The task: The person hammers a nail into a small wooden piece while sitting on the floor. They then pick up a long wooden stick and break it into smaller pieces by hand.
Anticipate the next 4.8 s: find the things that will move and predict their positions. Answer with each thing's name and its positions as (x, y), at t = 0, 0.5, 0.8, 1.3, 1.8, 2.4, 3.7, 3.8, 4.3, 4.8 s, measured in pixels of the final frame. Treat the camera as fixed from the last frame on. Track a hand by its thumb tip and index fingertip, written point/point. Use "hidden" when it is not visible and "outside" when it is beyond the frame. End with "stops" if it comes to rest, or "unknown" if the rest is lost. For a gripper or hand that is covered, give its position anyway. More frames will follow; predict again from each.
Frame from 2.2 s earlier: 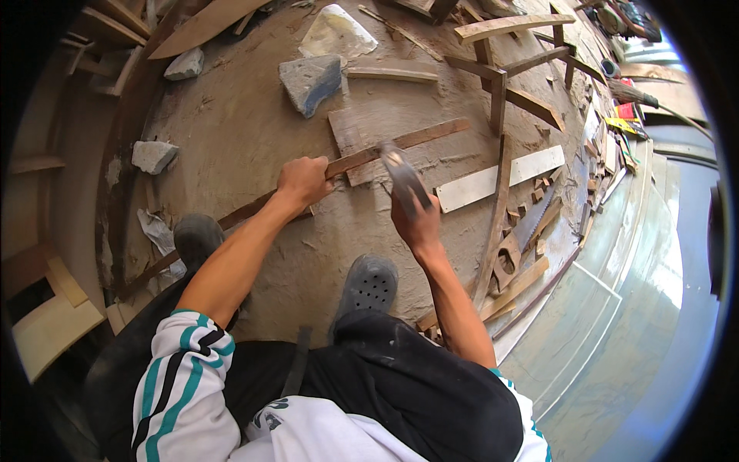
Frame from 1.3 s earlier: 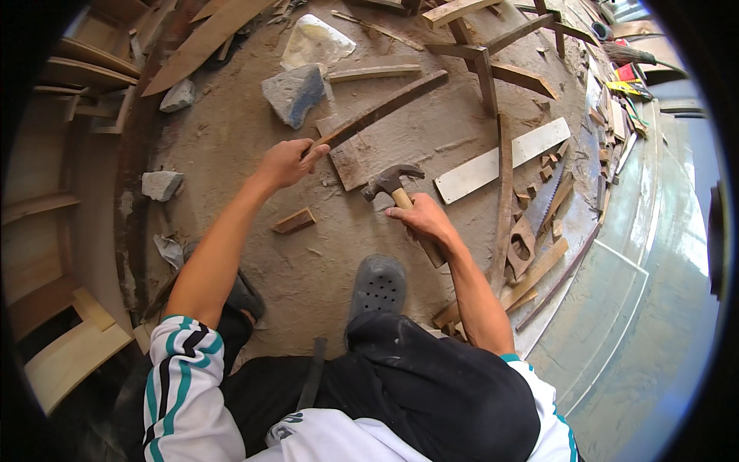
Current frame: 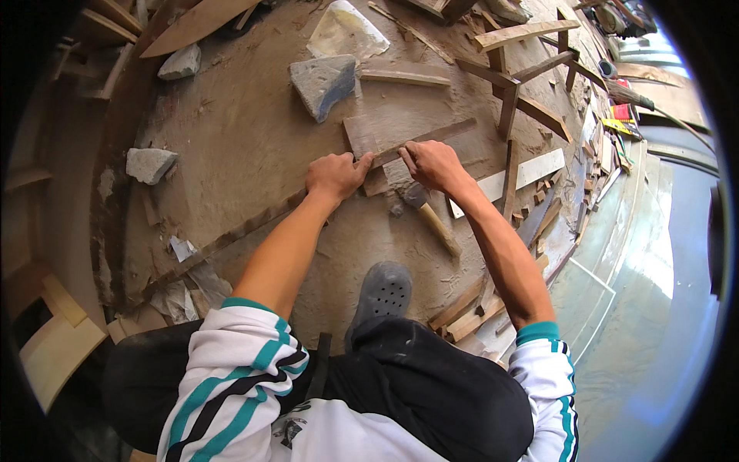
right hand: (402, 151)/(414, 158) (403, 155)/(415, 162) (403, 157)/(417, 164) (409, 150)/(418, 157) (415, 159)/(417, 156) (418, 151)/(424, 154) (409, 157)/(417, 165) (415, 149)/(421, 158) (403, 147)/(408, 152) (403, 158)/(413, 162)

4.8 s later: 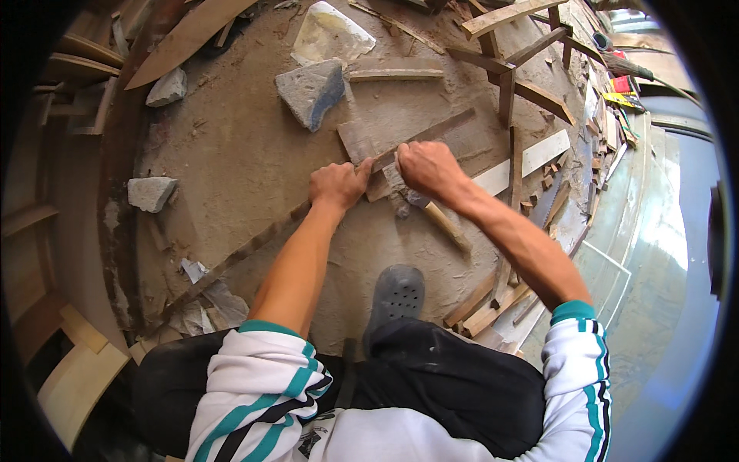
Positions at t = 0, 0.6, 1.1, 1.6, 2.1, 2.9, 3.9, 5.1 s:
claw hammer with wooden handle: (435, 215) (435, 215) (430, 203) (426, 215) (432, 212) (431, 214) (402, 176) (398, 171)
long dark wooden stick: (303, 209) (299, 211) (318, 192) (311, 204) stops
short pale wooden block: (396, 74) (396, 74) (396, 74) (396, 74) (410, 73) (327, 140) (346, 185) (363, 176)
left hand: (372, 160)/(347, 181) (367, 161)/(344, 181) (344, 144)/(334, 155) (338, 238)/(338, 232) (379, 97)/(383, 71) (300, 168)/(291, 140) (327, 206)/(319, 173) (331, 175)/(349, 142)
right hand: (402, 158)/(413, 161) (398, 166)/(418, 169) (438, 223)/(445, 210) (440, 233)/(446, 213) (437, 226)/(446, 215) (431, 230)/(441, 214) (428, 172)/(455, 166) (419, 158)/(443, 151)

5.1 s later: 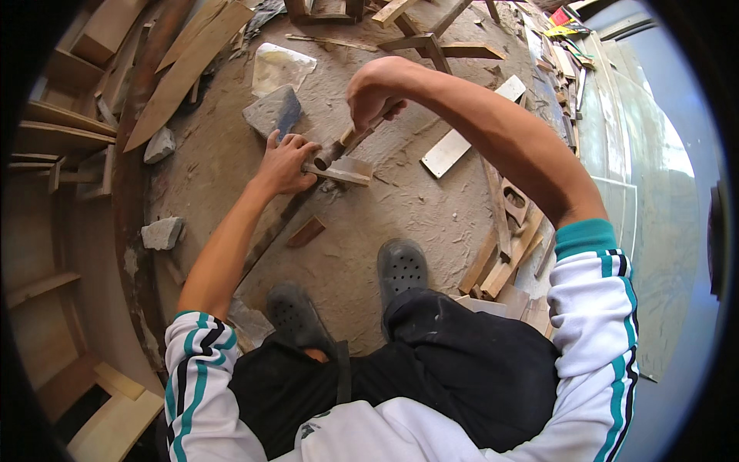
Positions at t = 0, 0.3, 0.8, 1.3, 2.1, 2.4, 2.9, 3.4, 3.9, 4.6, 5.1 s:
claw hammer with wooden handle: (344, 141) (340, 159) (327, 167) hidden hidden hidden (344, 145) (341, 145) (325, 151) (287, 165) (277, 152)
short pale wooden block: (335, 170) (336, 170) (339, 169) (307, 150) (304, 151) (300, 151) (320, 162) stops
medium brown wooden slat: (497, 202) (497, 202) (497, 202) (497, 202) (497, 202) (497, 202) (487, 168) (464, 157) (430, 116) (373, 133) (451, 153)
left hand: (310, 179)/(317, 147) (309, 174)/(320, 144) (307, 174)/(314, 151) (366, 174)/(358, 146) (361, 161)/(358, 142) (353, 147)/(344, 134) (355, 144)/(349, 145) (355, 139)/(348, 151) (337, 144)/(338, 156) (312, 146)/(316, 163) (289, 134)/(292, 150)
right hand: (365, 131)/(384, 119) (349, 145)/(351, 141) (337, 150)/(329, 143) (357, 160)/(358, 143) (351, 168)/(360, 157) (332, 147)/(338, 139) (478, 185)/(499, 178) (472, 205)/(480, 193) (437, 179)/(438, 163) (397, 198)/(399, 175) (459, 186)/(468, 178)

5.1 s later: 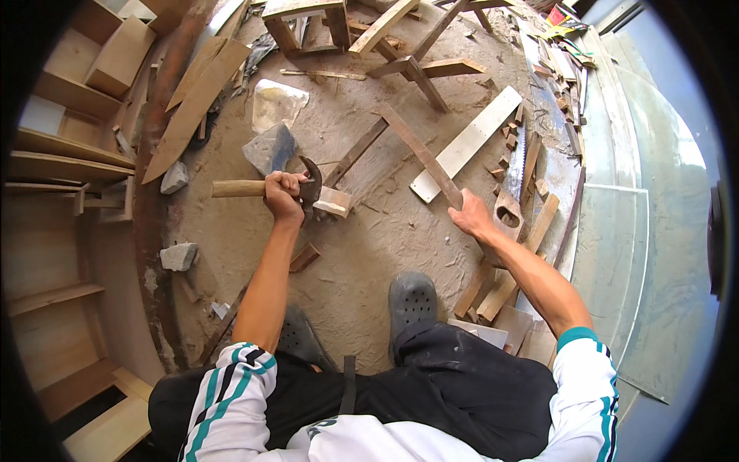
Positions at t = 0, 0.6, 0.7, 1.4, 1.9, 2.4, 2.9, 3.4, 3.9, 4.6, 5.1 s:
claw hammer with wooden handle: (268, 188) (360, 128) (390, 125) (383, 75) (256, 105) (250, 109) (247, 85) (217, 79) (127, 60) (212, 9) (301, 68)
long dark wooden stick: (337, 173) (337, 173) (337, 173) (337, 173) (337, 173) (337, 173) (337, 173) (284, 169) (353, 85) outside outside
short pale wooden block: (321, 199) (321, 199) (321, 199) (321, 199) (283, 207) (266, 212) (297, 213) (297, 213) (297, 213) (297, 213) hidden
thin metal nail: hidden (412, 137) (436, 139) hidden hidden hidden hidden hidden hidden hidden hidden
left hand: (278, 171)/(281, 186) (357, 116)/(353, 133) (388, 113)/(381, 127) (390, 82)/(379, 94) (285, 99)/(276, 116) (284, 101)/(279, 121) (280, 77)/(273, 96) (241, 68)/(230, 92) (141, 39)/(138, 63) outside/(218, 27) (313, 77)/(298, 96)
right hand: (450, 209)/(461, 199) (431, 146)/(428, 138) (456, 144)/(451, 140) (500, 157)/(506, 156) (328, 233)/(329, 194) (322, 236)/(306, 213) (345, 219)/(317, 204) (320, 144)/(318, 125) (469, 13)/outside (563, 70)/(572, 84) (506, 64)/(506, 79)

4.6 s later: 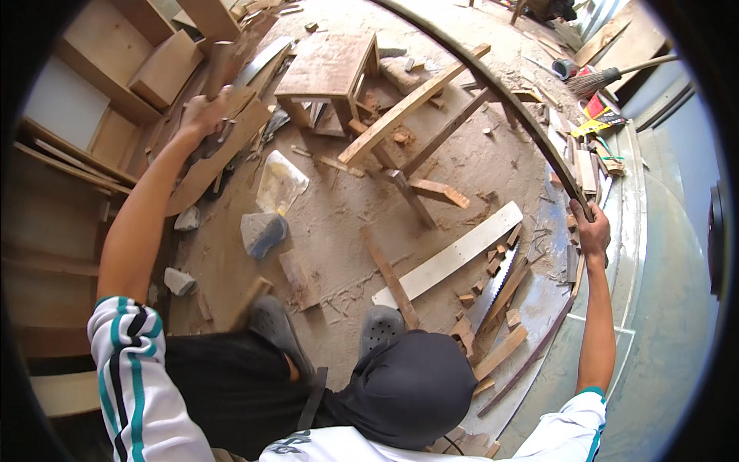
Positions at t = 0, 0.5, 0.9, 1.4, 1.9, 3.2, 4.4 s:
claw hammer with wooden handle: (211, 104) (292, 172) (306, 248) (293, 250) (436, 258) (465, 262) (465, 262)
long dark wooden stick: (497, 87) (473, 125) (465, 132) (484, 147) (563, 202) (518, 111) (458, 117)
small flat brown board: (299, 278) (299, 278) (299, 278) (306, 281) (430, 297) (462, 300) (462, 300)
left hand: (233, 88)/(221, 117) (307, 176)/(293, 191) (314, 263)/(293, 245) (304, 256)/(285, 249) (443, 278)/(432, 258) (446, 258)/(461, 254) (490, 167)/(481, 168)
right hand: (572, 202)/(581, 214) (492, 204)/(492, 218) (471, 221)/(480, 236) (474, 227)/(478, 242) (522, 251)/(517, 263) (534, 256)/(517, 278) (401, 218)/(426, 223)

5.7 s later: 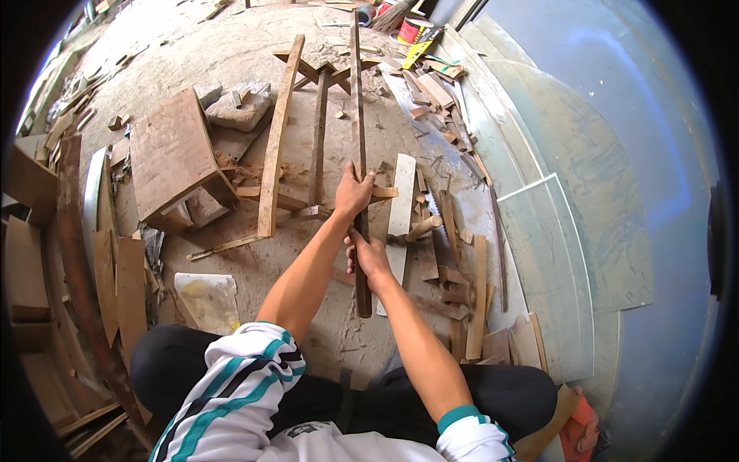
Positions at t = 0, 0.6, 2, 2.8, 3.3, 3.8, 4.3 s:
left hand: (371, 171)/(348, 160) (370, 171)/(348, 159) (360, 161)/(359, 174) (357, 168)/(346, 183) (361, 178)/(355, 185) stops
right hand: (350, 228)/(347, 243) (352, 223)/(348, 239) (355, 221)/(367, 224) unknown

